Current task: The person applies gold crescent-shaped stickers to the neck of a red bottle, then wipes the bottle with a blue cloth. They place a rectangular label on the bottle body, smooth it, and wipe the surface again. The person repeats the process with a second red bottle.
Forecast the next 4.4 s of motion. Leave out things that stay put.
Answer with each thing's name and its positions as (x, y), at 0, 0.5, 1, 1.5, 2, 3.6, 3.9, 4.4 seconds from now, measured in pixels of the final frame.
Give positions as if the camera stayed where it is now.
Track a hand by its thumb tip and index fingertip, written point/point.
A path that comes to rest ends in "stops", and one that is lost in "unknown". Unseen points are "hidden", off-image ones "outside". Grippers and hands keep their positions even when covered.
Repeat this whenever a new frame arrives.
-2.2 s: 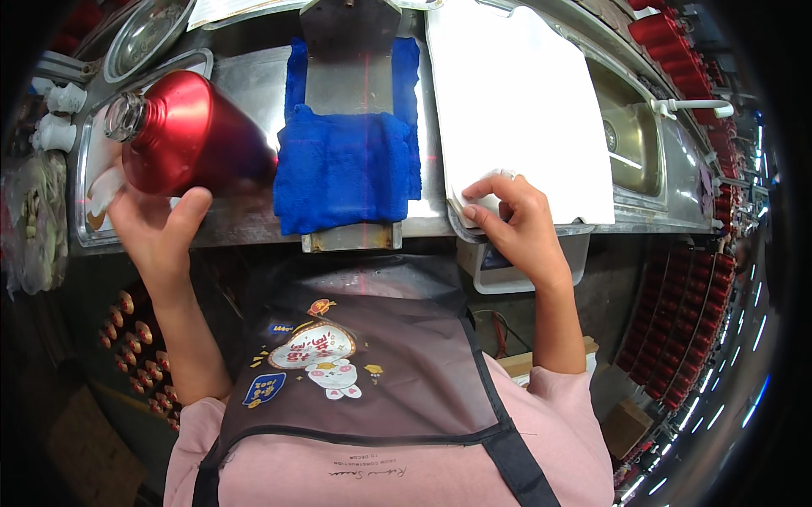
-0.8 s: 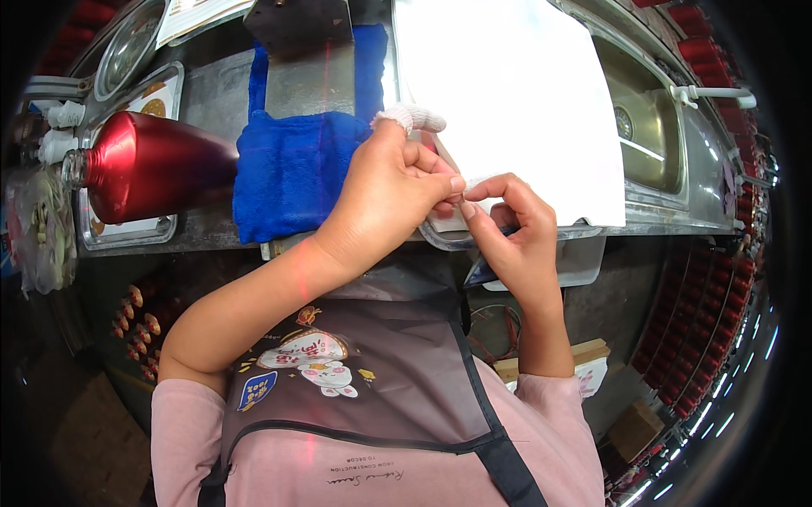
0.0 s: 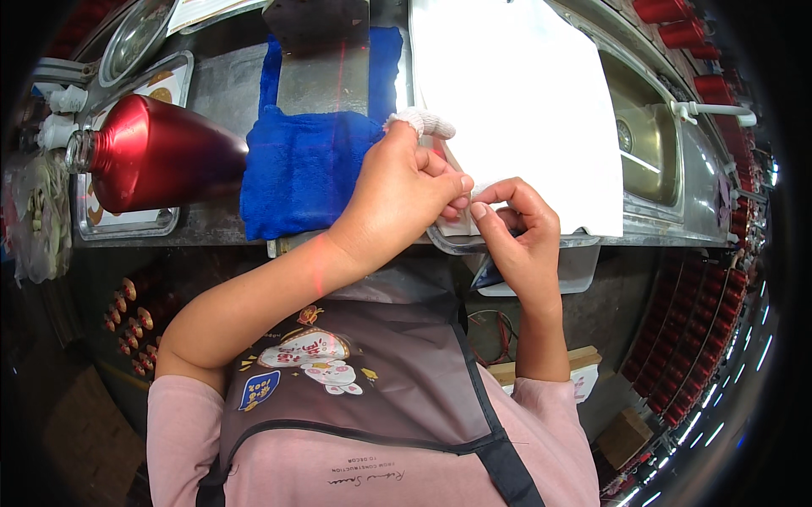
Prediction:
white cover sheet: (518, 117) (529, 122) (536, 124) (547, 117) (580, 122) (569, 271) hidden hidden
small blue scraper: (488, 273) (502, 260) (504, 253) (562, 221) (599, 230) (548, 298) (626, 231) (642, 176)
left hand: (467, 178)/(443, 141) (476, 182)/(454, 142) (476, 185)/(464, 143) (455, 188)/(461, 162) (454, 212)/(453, 189) (98, 211)/(90, 181) (94, 213)/(86, 187) (95, 237)/(88, 216)
right hand: (476, 207)/(479, 207) (490, 191)/(491, 186) (489, 192)/(494, 173) (575, 174)/(579, 157) (621, 189)/(640, 183) (564, 285)/(564, 285) (652, 214)/(656, 212) (639, 135)/(625, 137)

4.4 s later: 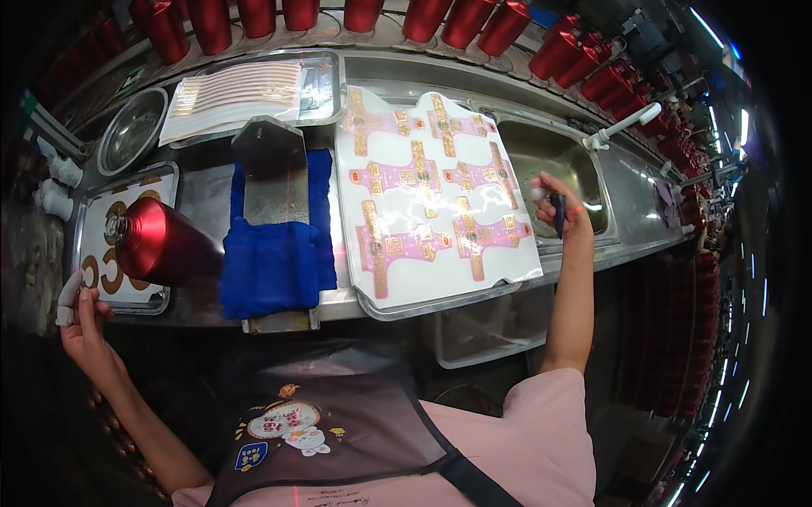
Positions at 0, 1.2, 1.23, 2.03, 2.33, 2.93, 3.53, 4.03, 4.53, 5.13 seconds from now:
red bottle: (162, 242) (162, 242) (162, 242) (162, 242) (162, 242) (162, 242) (173, 233) (167, 222) (135, 211) (144, 209)
small blue scraper: (558, 213) hidden hidden (402, 78) (550, 194) (326, 94) (257, 222) (231, 233) (211, 243) hidden
left hand: (80, 291)/(77, 273) (102, 289)/(100, 276) (102, 289)/(100, 277) (125, 273)/(123, 259) (133, 265)/(131, 251) (133, 243)/(131, 225) (200, 284)/(158, 205) (176, 273)/(175, 209) (100, 189)/(135, 177) (151, 243)/(116, 196)
right hand: (544, 177)/(532, 185) (540, 168)/(538, 176) (540, 167)/(538, 176) (370, 46)/(369, 52) (544, 170)/(543, 175) (285, 73)/(298, 91) (233, 155)/(232, 133) (186, 262)/(190, 183) (162, 192)/(175, 180) (174, 223)/(177, 189)

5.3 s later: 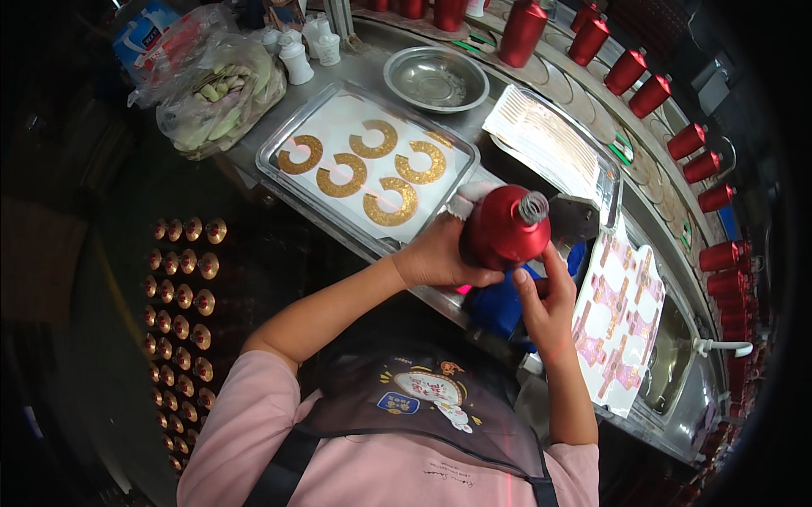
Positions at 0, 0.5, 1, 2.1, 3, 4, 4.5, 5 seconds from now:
red bottle: (505, 229) (502, 246) (505, 251) (501, 243) (501, 243) (505, 239) stops
gold crescent sticker: (374, 139) (374, 139) (350, 117) (374, 229) (505, 239) (505, 250) stops
left hand: (501, 284)/(504, 197) (368, 153)/(342, 128) (331, 118)/(311, 103) (361, 224)/(377, 170) (477, 218)/(468, 181) unknown
right hand: (513, 270)/(533, 230) (499, 303)/(556, 234) (475, 295)/(540, 224) (406, 238)/(385, 252) (541, 247)/(570, 208) (526, 255)/(561, 208) (534, 252)/(563, 206) (531, 250)/(567, 203)

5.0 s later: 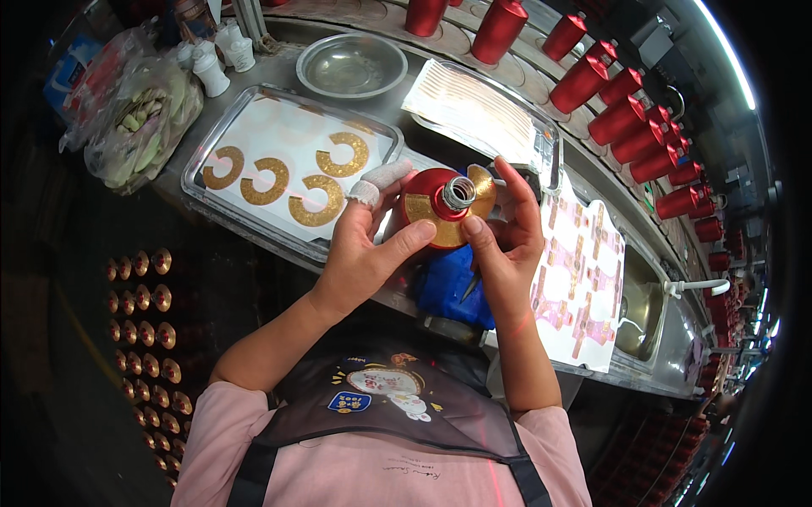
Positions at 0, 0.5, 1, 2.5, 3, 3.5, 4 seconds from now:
gold crescent sticker: (449, 227) (450, 229) (452, 229) (438, 218) (434, 217) (438, 225) (446, 225)
left hand: (429, 228)/(407, 166) (426, 209)/(408, 162) (435, 219)/(406, 161) (448, 270)/(432, 230) (451, 249)/(425, 178) (446, 264)/(440, 169) (439, 240)/(444, 168)
right hand: (466, 216)/(498, 159) (467, 217)/(494, 164) (470, 215)/(490, 166) (477, 201)/(482, 158) (460, 206)/(476, 154) (462, 213)/(486, 150) (467, 216)/(487, 158)

